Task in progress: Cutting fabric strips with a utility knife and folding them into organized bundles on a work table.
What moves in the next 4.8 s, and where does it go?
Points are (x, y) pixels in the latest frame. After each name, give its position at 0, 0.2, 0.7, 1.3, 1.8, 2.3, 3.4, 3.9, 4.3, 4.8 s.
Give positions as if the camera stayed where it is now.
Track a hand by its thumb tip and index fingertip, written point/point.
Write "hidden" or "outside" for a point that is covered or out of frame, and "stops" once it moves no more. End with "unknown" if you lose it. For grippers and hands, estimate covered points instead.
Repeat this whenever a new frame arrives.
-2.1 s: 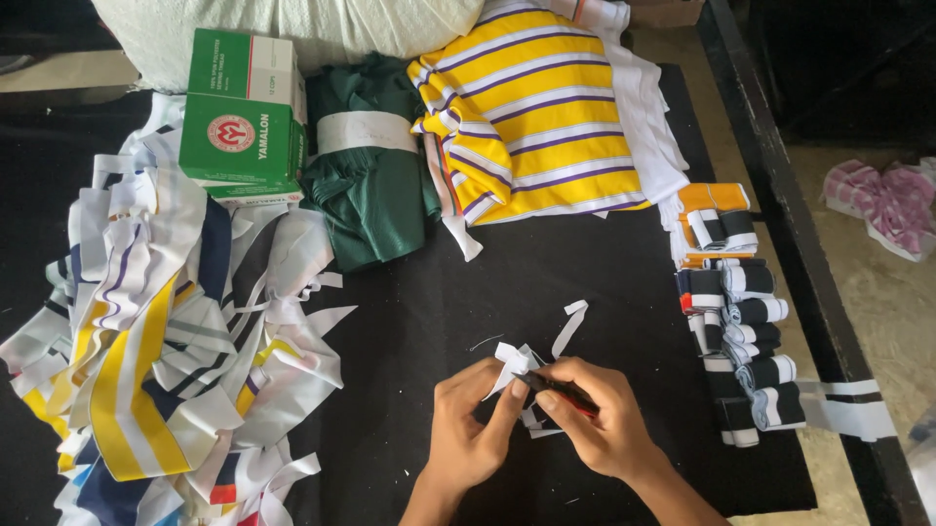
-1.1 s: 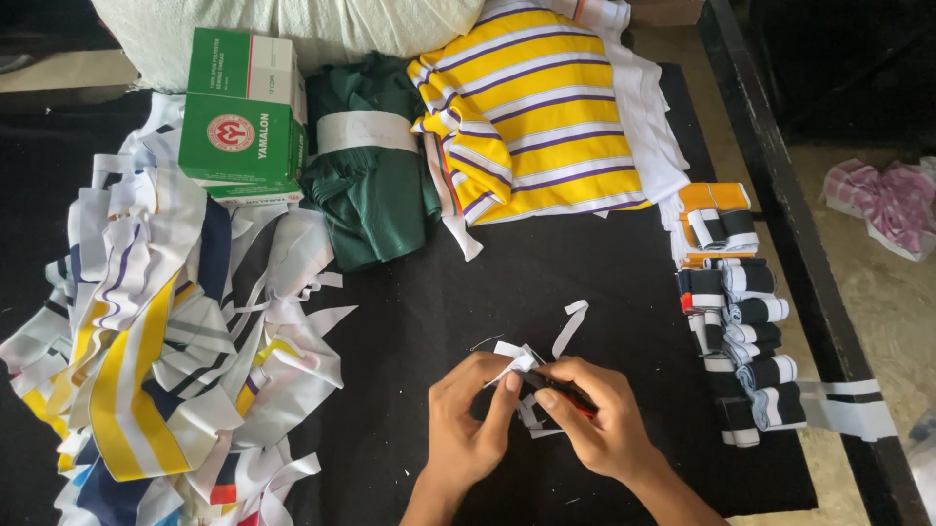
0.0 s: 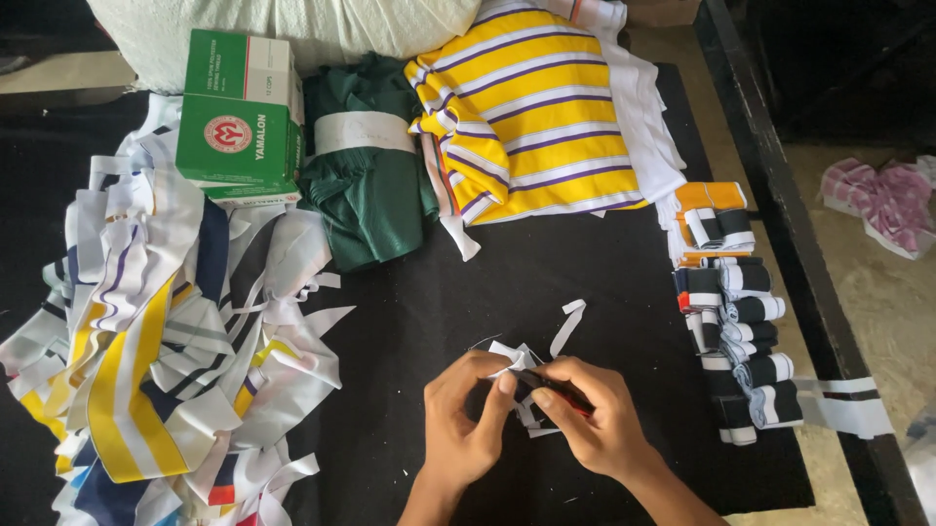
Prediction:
red and green thread snips: (560, 392) (560, 390) (560, 391) (571, 372) (595, 321) (610, 328) stops
black fabric strip with white border: (522, 383) (522, 383) (522, 383) (527, 384) (513, 369) (502, 388) (470, 404) (528, 402) (553, 385) (545, 352)
left hand: (507, 372)/(518, 379) (512, 373)/(522, 378) (510, 375)/(521, 377) (510, 367)/(519, 375) (452, 336)/(471, 339) (478, 358)/(490, 364) (384, 315)/(389, 307) (439, 338)/(458, 330) (480, 350)/(503, 356) (543, 401)/(508, 320)
right hand: (538, 394)/(535, 392) (538, 396)/(530, 387) (539, 396)/(535, 392) (551, 380)/(549, 364) (592, 335)/(598, 303) (524, 413)/(514, 389) (626, 512)/(645, 512) (621, 458)/(582, 424) (628, 412)/(634, 343) (602, 374)/(597, 319)

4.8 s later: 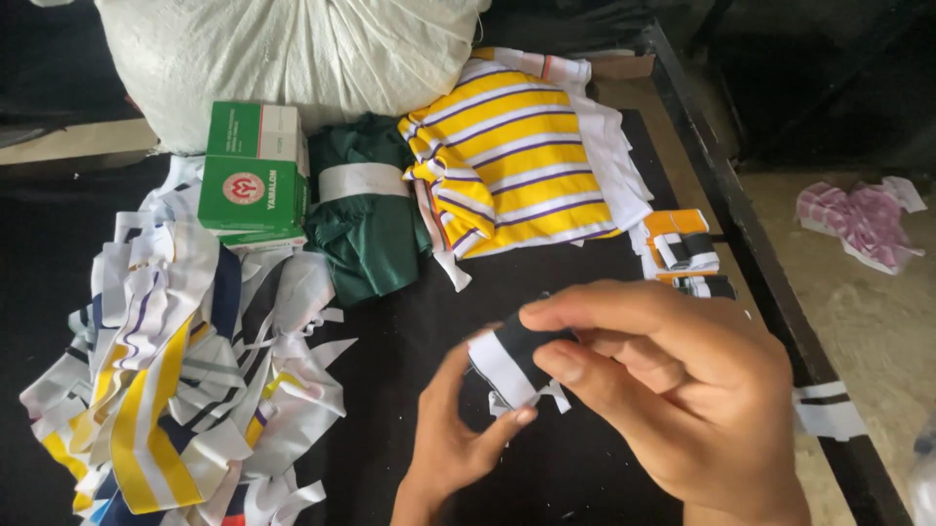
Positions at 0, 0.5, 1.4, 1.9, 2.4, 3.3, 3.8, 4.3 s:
black fabric strip with white border: (521, 358) (544, 301) (522, 329) (512, 325) (510, 395) (490, 381) (492, 386) (535, 383)
left hand: (527, 409)/(494, 339) (521, 403)/(511, 394) (537, 374)/(512, 337) (527, 373)/(498, 386) (477, 359)/(468, 358) (457, 342)/(447, 350) (455, 343)/(471, 334) (478, 352)/(501, 347)
right hand: (550, 358)/(546, 317) (589, 269)/(598, 232) (548, 316)/(547, 273) (542, 307)/(548, 266) (566, 438)/(558, 421) (545, 423)/(538, 398) (556, 429)/(547, 407) (629, 410)/(612, 392)

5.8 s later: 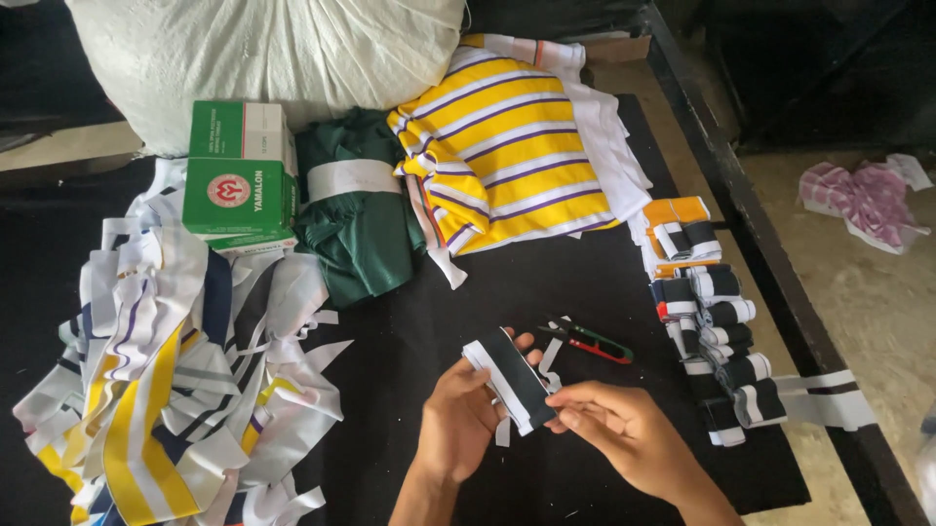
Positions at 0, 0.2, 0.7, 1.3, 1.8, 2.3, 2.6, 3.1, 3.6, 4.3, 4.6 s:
black fabric strip with white border: (510, 380) (508, 380) (521, 383) (520, 375) (528, 377) (534, 378) (529, 398) (523, 399) (550, 401) (558, 379) (542, 341)
left hand: (490, 371)/(514, 333) (495, 357)/(514, 332) (513, 363)/(535, 348) (504, 358)/(529, 338) (508, 366)/(553, 354) (530, 387)/(572, 371) (517, 373)/(551, 353) (512, 367)/(548, 361) (559, 407)/(558, 401) (562, 408)/(539, 431) (515, 366)/(518, 343)
right hand: (565, 415)/(548, 405) (563, 417)/(549, 402) (569, 413)/(551, 400) (558, 416)/(561, 389) (545, 417)/(544, 378) (549, 421)/(544, 401) (548, 436)/(553, 443) (547, 436)/(544, 435) (567, 410)/(558, 393) (579, 359)/(572, 344) (575, 359)/(571, 336)

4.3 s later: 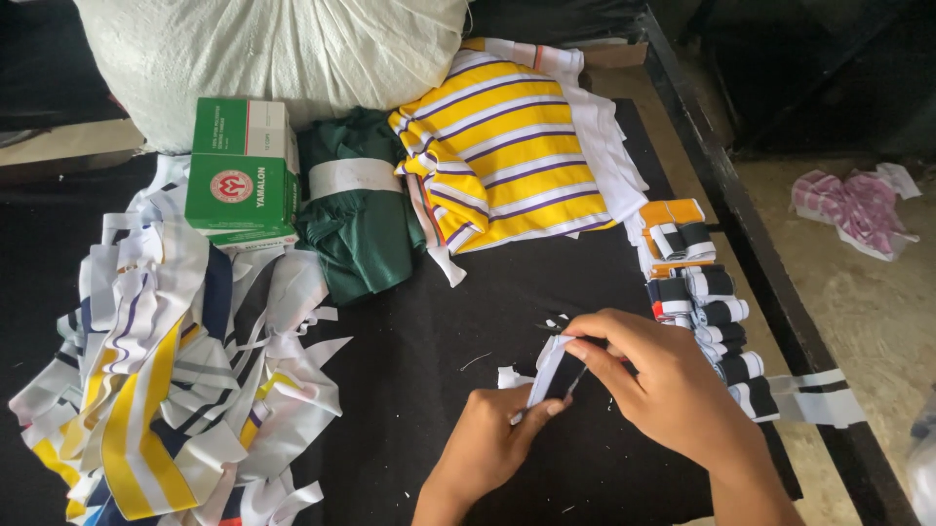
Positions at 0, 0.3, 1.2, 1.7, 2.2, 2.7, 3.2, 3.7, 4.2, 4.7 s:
black fabric strip with white border: (554, 374) (540, 335) (538, 404) (540, 401) (542, 395) (516, 381) (515, 379) (551, 369) (531, 365) (531, 363)
left hand: (558, 404)/(535, 426) (512, 362)/(515, 341) (517, 366)/(558, 383) (551, 406)/(567, 400) (540, 379)/(536, 409) (508, 365)/(524, 336) (505, 373)/(522, 339) (543, 384)/(549, 379) (533, 373)/(528, 369) (534, 376)/(536, 374)
right hand: (575, 353)/(568, 339) (571, 353)/(567, 330) (544, 395)/(535, 384) (549, 382)/(530, 361) (550, 376)/(539, 363) (528, 426)/(529, 406) (534, 408)/(527, 401) (569, 358)/(562, 350) (544, 373)/(545, 362) (568, 356)/(552, 361)

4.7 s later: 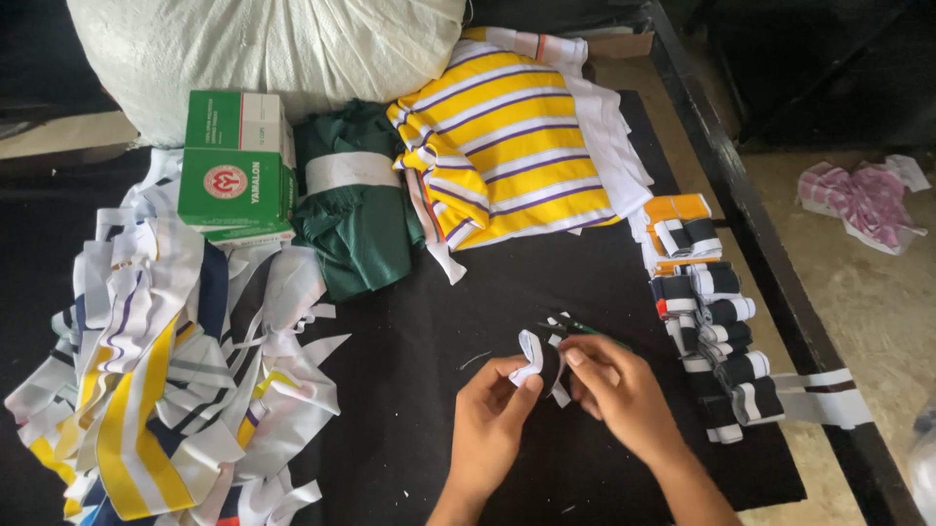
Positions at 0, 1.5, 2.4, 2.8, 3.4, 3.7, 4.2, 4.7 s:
black fabric strip with white border: (534, 361) (540, 361) (604, 354) (764, 382) (753, 395) stops
narrow white fabric offcut: (559, 383) (559, 383) (559, 383) (559, 383) (559, 383) (559, 383) (549, 417) (514, 412)
left hand: (536, 374)/(539, 372) (537, 371)/(542, 363) (546, 381)/(553, 390) (531, 369)/(533, 382) (531, 374)/(531, 369) (523, 389)/(522, 361) (551, 414)/(551, 418) (457, 350)/(465, 351)
right hand: (571, 354)/(555, 358) (557, 377)/(555, 345) (628, 365)/(626, 332) (784, 390)/(776, 373) (769, 395)/(759, 385) (799, 395)/(789, 377) (559, 449)/(546, 399) (544, 486)/(526, 484)

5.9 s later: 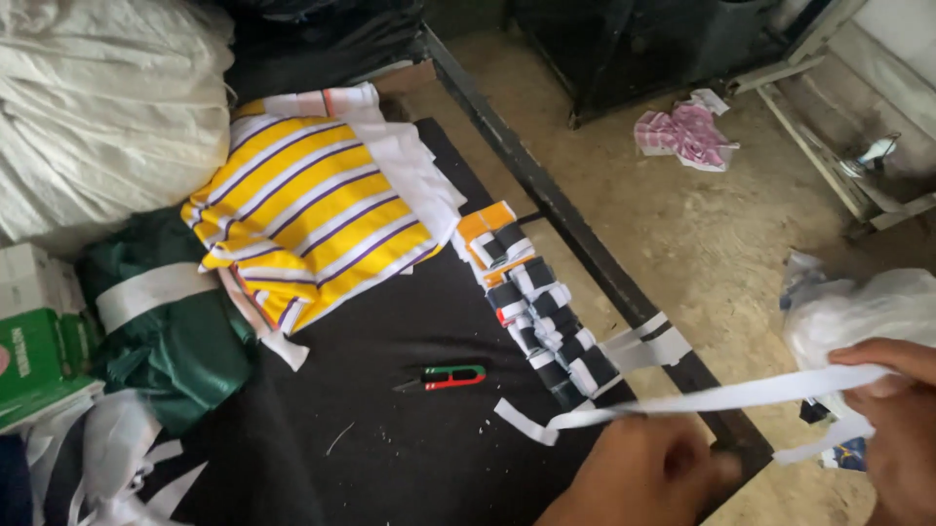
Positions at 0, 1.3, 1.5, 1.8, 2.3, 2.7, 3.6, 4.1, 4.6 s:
narrow white fabric offcut: (724, 397) (778, 346) (764, 343) (721, 337) (688, 361) hidden hidden hidden hidden
left hand: (731, 466)/(690, 479) (705, 424)/(693, 380) (701, 405)/(700, 409) (696, 403)/(693, 421) (688, 394)/(675, 369) (656, 435)/(687, 438) (308, 488)/(343, 418) (184, 494)/(189, 470) outside
right hand: (872, 403)/(832, 366) (861, 346)/(823, 330) (829, 319)/(820, 298) (783, 304)/(785, 325) (710, 310)/(706, 309) (717, 294)/(704, 290) (381, 424)/(312, 447) (372, 423)/(358, 428) (340, 462)/(337, 462)

